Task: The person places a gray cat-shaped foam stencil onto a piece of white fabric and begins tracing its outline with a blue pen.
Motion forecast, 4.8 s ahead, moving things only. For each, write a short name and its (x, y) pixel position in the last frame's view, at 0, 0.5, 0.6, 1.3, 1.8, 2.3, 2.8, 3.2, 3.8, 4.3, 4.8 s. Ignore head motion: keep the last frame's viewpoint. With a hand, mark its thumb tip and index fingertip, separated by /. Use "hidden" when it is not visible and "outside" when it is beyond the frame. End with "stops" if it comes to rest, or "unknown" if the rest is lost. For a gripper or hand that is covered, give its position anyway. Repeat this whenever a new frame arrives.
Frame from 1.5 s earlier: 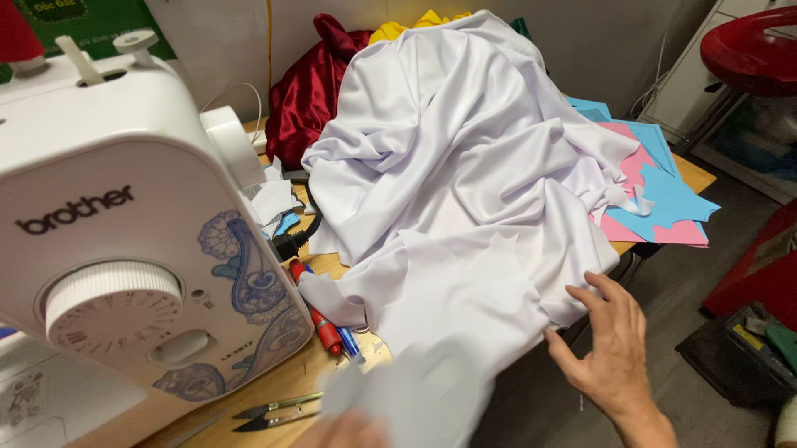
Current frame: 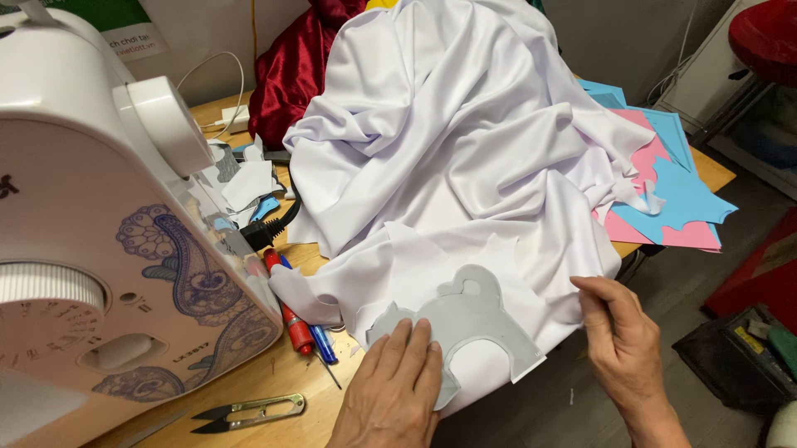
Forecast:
gray cat-shaped foam stencil: (463, 324) (457, 322) (454, 323) (435, 301) (459, 291) (465, 291) (451, 288) (430, 300) (434, 305) (440, 303) (450, 299)
left hand: (432, 414)/(436, 352) (406, 398)/(436, 353) (406, 413)/(433, 354) outside/(421, 332) (460, 360)/(464, 300) (460, 360)/(463, 300) (465, 378)/(463, 302) (404, 372)/(375, 296) (331, 356)/(345, 333) (357, 321)/(362, 318) (368, 311)/(380, 300)
right hand: (586, 307)/(578, 288) (539, 324)/(538, 291) (557, 313)/(549, 295) (496, 264)/(471, 240) (543, 340)/(590, 295) (607, 267)/(595, 267) (474, 300)/(463, 253) (478, 302)/(468, 253) (479, 303)/(467, 252) (487, 291)/(472, 248) (537, 241)/(506, 227)

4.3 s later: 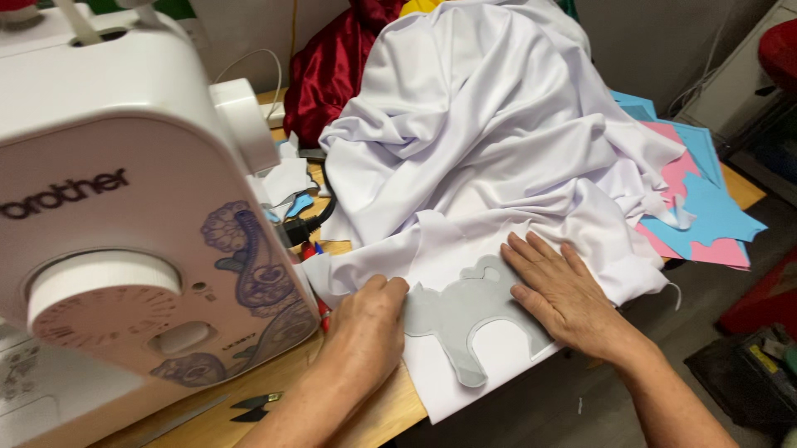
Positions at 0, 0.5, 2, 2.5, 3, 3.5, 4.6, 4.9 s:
gray cat-shaped foam stencil: (471, 306) (482, 302) (498, 291) (477, 288) (479, 302) (488, 301) (500, 286) (498, 289)
left hand: (389, 319)/(394, 317) (401, 309)/(412, 299) (498, 356)/(500, 304) (489, 360)/(489, 307) (481, 360)/(469, 306) (483, 346)/(491, 305) (516, 361)/(511, 296) (513, 361)/(511, 298)
right hand: (518, 296)/(503, 253) (574, 250)/(539, 235) (635, 292)/(602, 243) (504, 304)/(494, 299) (497, 323)/(488, 300) (503, 321)/(488, 299) (519, 299)/(509, 255) (535, 293)/(524, 246)

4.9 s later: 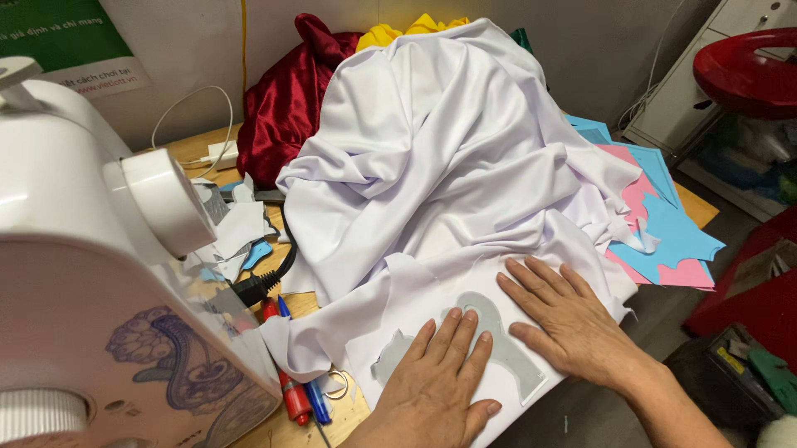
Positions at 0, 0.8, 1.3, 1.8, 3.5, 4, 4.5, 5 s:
gray cat-shaped foam stencil: (476, 333) (484, 342) (484, 333) (477, 329) (480, 351) (474, 372) (450, 343) (449, 352)
left hand: (497, 413)/(490, 342) (499, 409)/(490, 341) (496, 410)/(490, 340) (496, 409)/(489, 340) (517, 413)/(500, 344) (508, 444)/(499, 369) (503, 423)/(494, 365) (479, 438)/(460, 362)
right hand: (514, 335)/(498, 285) (564, 322)/(544, 296) (491, 294)/(502, 293) (492, 291)/(497, 281) outside outside (489, 383)/(462, 345) (479, 399)/(458, 325)

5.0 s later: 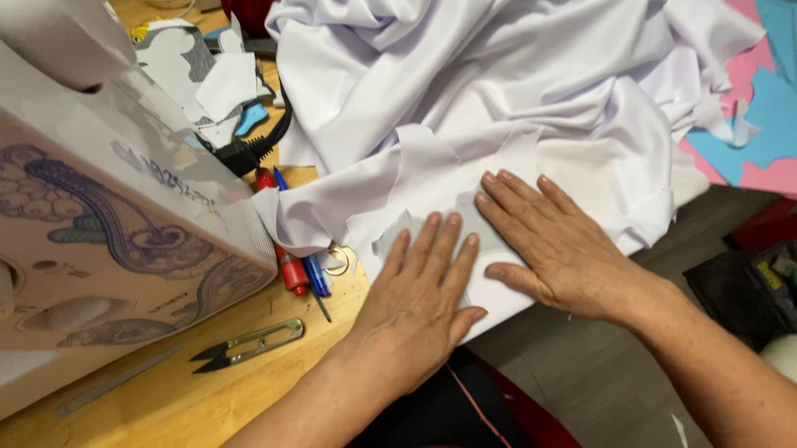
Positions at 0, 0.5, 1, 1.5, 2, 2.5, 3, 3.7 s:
gray cat-shaped foam stencil: (463, 230) (450, 241) (455, 235) (454, 234) (466, 231) (467, 233) (489, 218) (472, 225)
left hand: (483, 315)/(475, 241) (452, 322)/(439, 257) (456, 319)/(441, 251) (447, 318)/(439, 257) (436, 314)/(430, 253) (447, 308)/(429, 251) (495, 292)/(500, 230) (499, 293)/(507, 233)
right hand: (490, 279)/(479, 201) (488, 277)/(477, 200) (489, 275)/(479, 199) (488, 275)/(476, 199) (554, 243)/(518, 200) (544, 267)/(512, 218) (548, 265)/(517, 216) (588, 218)/(576, 210)

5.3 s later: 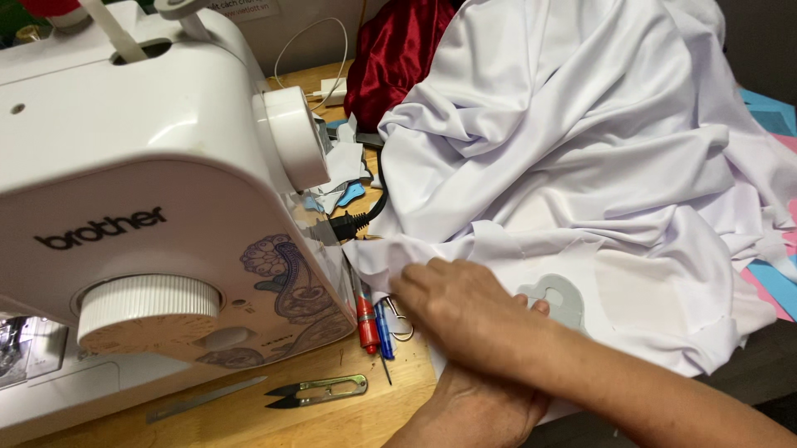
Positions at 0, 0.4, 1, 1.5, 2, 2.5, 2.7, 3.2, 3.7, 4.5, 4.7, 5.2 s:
gray cat-shaped foam stencil: (548, 306) (556, 304) (516, 327) (525, 322) (518, 331) (512, 335) (508, 332) (520, 331) (522, 326) (530, 327) stops
blue pen: (380, 324) (385, 243) (542, 291) (601, 278) (592, 280) (589, 290) (588, 290) (626, 288) (612, 301) (653, 287) (646, 290) (702, 292)
left hand: (564, 395)/(568, 338) (590, 437)/(579, 397) (553, 402)/(561, 347) (559, 402)/(541, 333) (498, 387)/(475, 328) (502, 381)/(468, 336) (504, 377)/(469, 337) (508, 381)/(473, 336) (501, 380)/(511, 339) (515, 390)/(510, 336) (510, 375)/(507, 334) (517, 373)/(506, 340)
right hand: (427, 314)/(405, 287) (392, 347)/(372, 352) (568, 325)/(563, 289) (632, 274)/(598, 272) (613, 275)/(583, 279) (568, 294)/(570, 286) (565, 295)/(569, 286) (589, 295)/(605, 285) (572, 303)/(588, 296) (615, 288)/(624, 282) (593, 292)/(615, 284) (672, 290)/(704, 288)

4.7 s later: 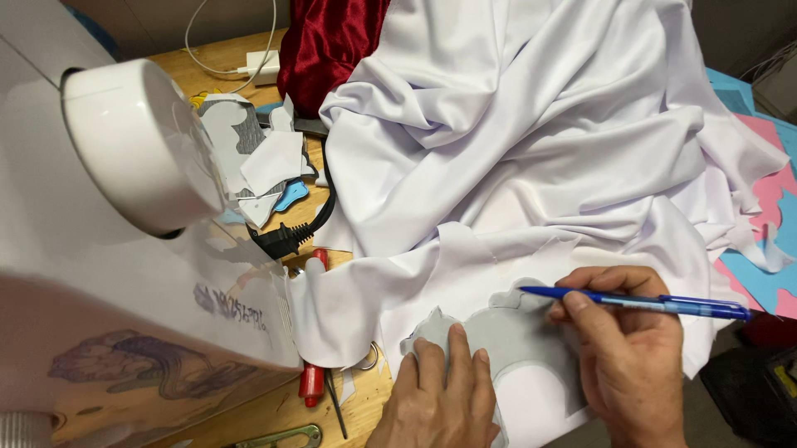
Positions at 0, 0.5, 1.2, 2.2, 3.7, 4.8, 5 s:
gray cat-shaped foam stencil: (503, 341) (506, 342) (484, 342) (487, 337) (445, 336) (506, 342) (494, 339)
blue pen: (635, 301) (698, 303) (568, 341) (561, 278) (522, 307) (657, 342) (548, 380)
left hand: (486, 401)/(481, 356) (495, 402)/(480, 362) (490, 394)/(482, 362) (493, 396)/(485, 363) (501, 404)/(475, 353) (503, 415)/(483, 361) (507, 421)/(486, 363)
right hand: (575, 302)/(600, 293) (661, 299)/(698, 297) (508, 341)/(532, 336) (545, 298)/(621, 210) (466, 318)/(488, 315) (613, 327)/(593, 291) (526, 403)/(511, 365)

